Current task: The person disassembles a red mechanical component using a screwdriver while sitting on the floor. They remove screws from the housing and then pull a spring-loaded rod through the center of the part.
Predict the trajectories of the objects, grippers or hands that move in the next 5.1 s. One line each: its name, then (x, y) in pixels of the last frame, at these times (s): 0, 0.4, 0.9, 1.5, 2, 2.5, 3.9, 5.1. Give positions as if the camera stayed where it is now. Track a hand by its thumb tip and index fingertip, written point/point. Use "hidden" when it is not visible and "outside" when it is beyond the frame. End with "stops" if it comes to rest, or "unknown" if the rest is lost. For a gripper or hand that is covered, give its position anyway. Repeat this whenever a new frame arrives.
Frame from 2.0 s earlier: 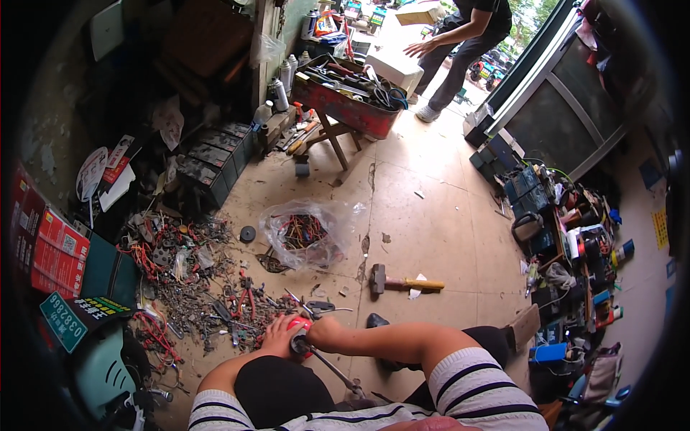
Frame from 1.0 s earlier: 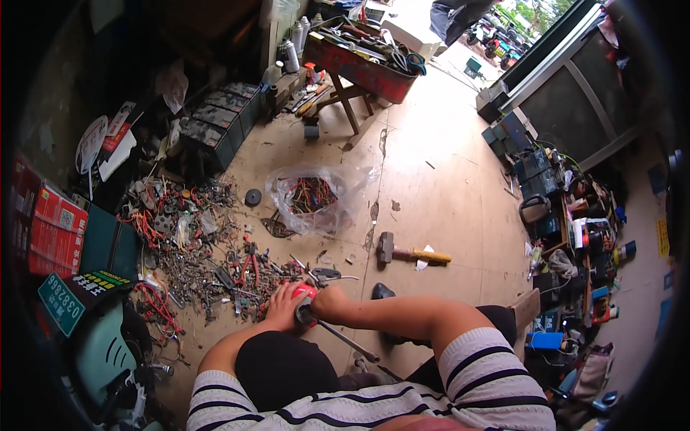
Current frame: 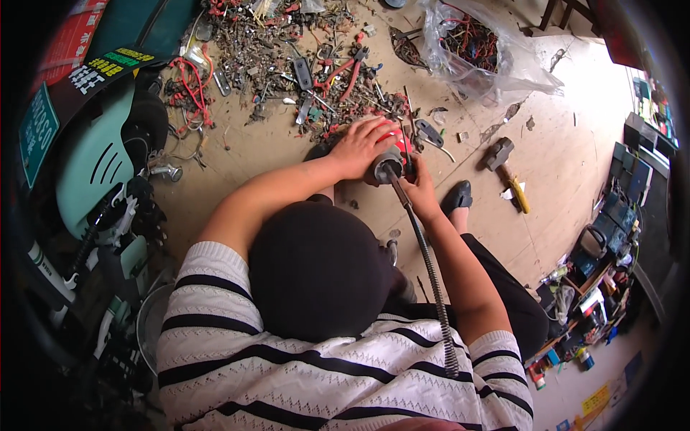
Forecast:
red-handled screwdriver: (409, 164) hidden hidden hidden hidden (402, 144) hidden hidden
left hand: (374, 158)/(399, 135) (379, 166)/(395, 134) (383, 175)/(384, 123) (378, 167)/(367, 122) (378, 151)/(370, 120) (374, 151)/(367, 123) (376, 153)/(368, 126) (378, 156)/(370, 134)
right hand: (398, 178)/(404, 155) (374, 185)/(401, 143) (384, 176)/(398, 147) (384, 176)/(394, 148) (382, 176)/(393, 149) (382, 181)/(387, 149) (366, 116)/(369, 112) (351, 113)/(355, 103)

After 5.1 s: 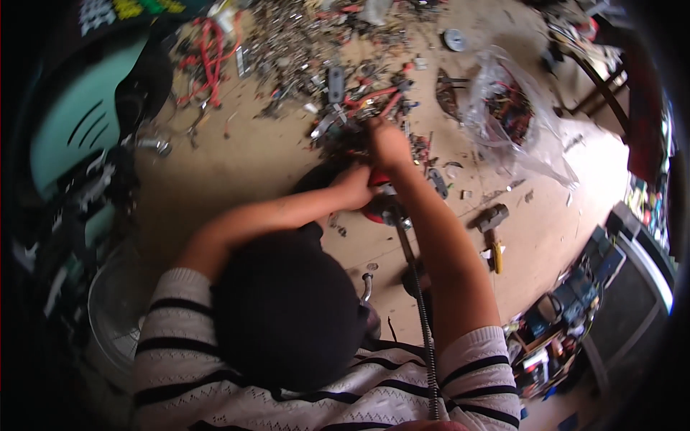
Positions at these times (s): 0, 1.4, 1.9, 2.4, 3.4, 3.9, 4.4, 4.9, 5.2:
red-handled screwdriver: hidden hidden (411, 169) (426, 184) (406, 171) (408, 168) stops
left hand: (378, 190)/(375, 164) (379, 193)/(374, 164) (381, 190)/(378, 156) (379, 186)/(385, 154) (380, 180)/(373, 151) (381, 181)/(388, 154) (380, 181)/(388, 155) (379, 180)/(378, 154) (382, 184)/(393, 163)
right hand: (363, 139)/(370, 128) (366, 129)/(369, 132) (406, 175)/(411, 171) (406, 189)/(412, 186) (392, 182)/(396, 176) (396, 179)/(402, 172) stops

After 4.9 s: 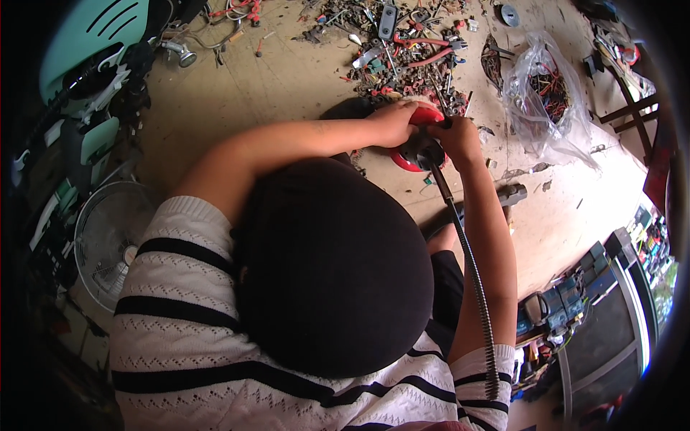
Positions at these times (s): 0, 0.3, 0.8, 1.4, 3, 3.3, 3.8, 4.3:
red-handled screwdriver: (444, 123) (444, 119) (461, 143) (457, 158) (449, 146) (438, 138) (448, 148) (449, 149)
left hand: (413, 129)/(416, 103) (417, 131)/(432, 114) (419, 130)/(415, 103) (418, 129)/(416, 101) (418, 130)/(414, 103) (421, 131)/(416, 104) (421, 133)/(417, 107) (422, 134)/(420, 108)
right hand: (429, 130)/(438, 129) (429, 127)/(442, 127) (457, 145)/(459, 135) (465, 167)/(464, 159) (459, 157)/(460, 149) (452, 150)/(454, 143) (452, 161)/(464, 156) (461, 165)/(465, 162)

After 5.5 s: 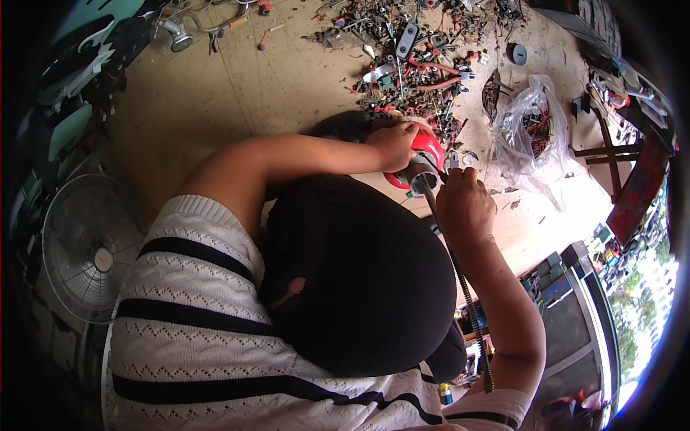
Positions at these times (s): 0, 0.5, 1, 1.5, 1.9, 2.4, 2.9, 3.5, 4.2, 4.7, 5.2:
right hand: (447, 187)/(455, 184) (451, 193)/(455, 192) (438, 185)/(443, 194) (438, 193)/(445, 192) (428, 192)/(435, 180) (423, 187)/(423, 170) (425, 183)/(428, 176) (426, 183)/(428, 174) (444, 190)/(450, 183) (442, 196)/(451, 185) (441, 196)/(448, 186)

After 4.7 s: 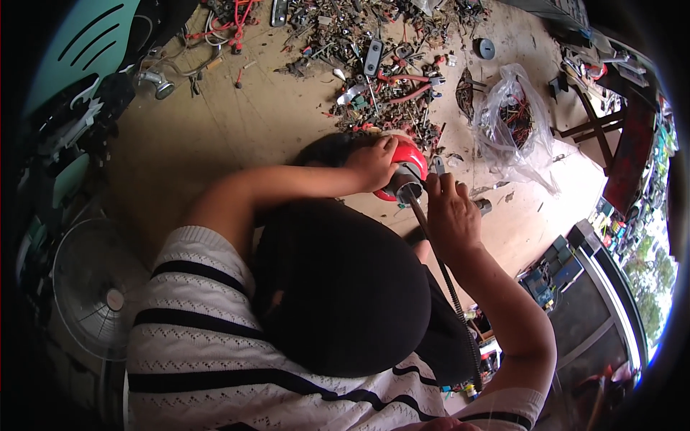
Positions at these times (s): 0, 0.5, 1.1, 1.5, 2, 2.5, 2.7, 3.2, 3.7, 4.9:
red-handled screwdriver: (424, 183) (423, 183) (426, 182) (434, 193) (422, 215) (399, 209) stops
right hand: (428, 203)/(436, 191) (428, 202)/(433, 192) (434, 198)/(439, 190) (434, 201)/(441, 205) (414, 217)/(420, 220) (436, 258)/(425, 276) (431, 271)/(434, 280) (428, 255)/(433, 269) (422, 247)/(427, 259) (433, 266)/(438, 264)

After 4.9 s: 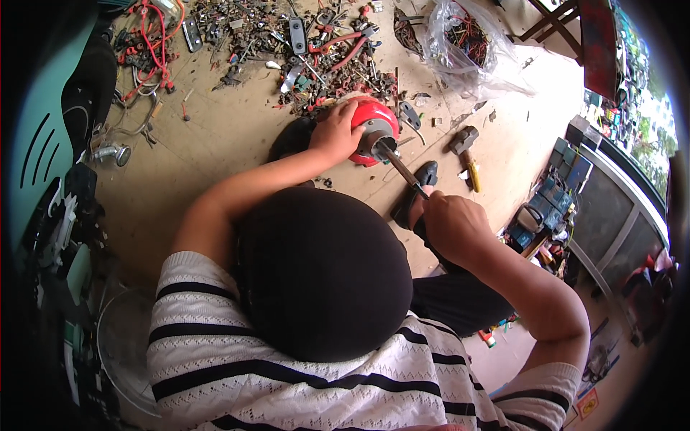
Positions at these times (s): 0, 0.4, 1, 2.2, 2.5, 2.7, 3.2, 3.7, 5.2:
red housing with spring-loaded rod: (373, 133) (373, 133) (364, 131) (368, 132) (370, 134) (368, 133) (376, 134) (390, 128) (390, 123)
left hand: (361, 127)/(353, 101) (360, 126)/(351, 101) (350, 136)/(331, 112) (343, 126)/(331, 114) (336, 129)/(331, 121) (335, 126)/(330, 118) (347, 122)/(334, 117) (360, 125)/(356, 122) (356, 114)/(351, 111)
right hand: (435, 211)/(440, 208) (421, 176)/(424, 209) (375, 147)/(392, 111) (408, 196)/(430, 163) (371, 164)/(394, 126) (367, 162)/(389, 128) (385, 152)/(400, 122) (409, 133)/(413, 117) (409, 120)/(416, 114)

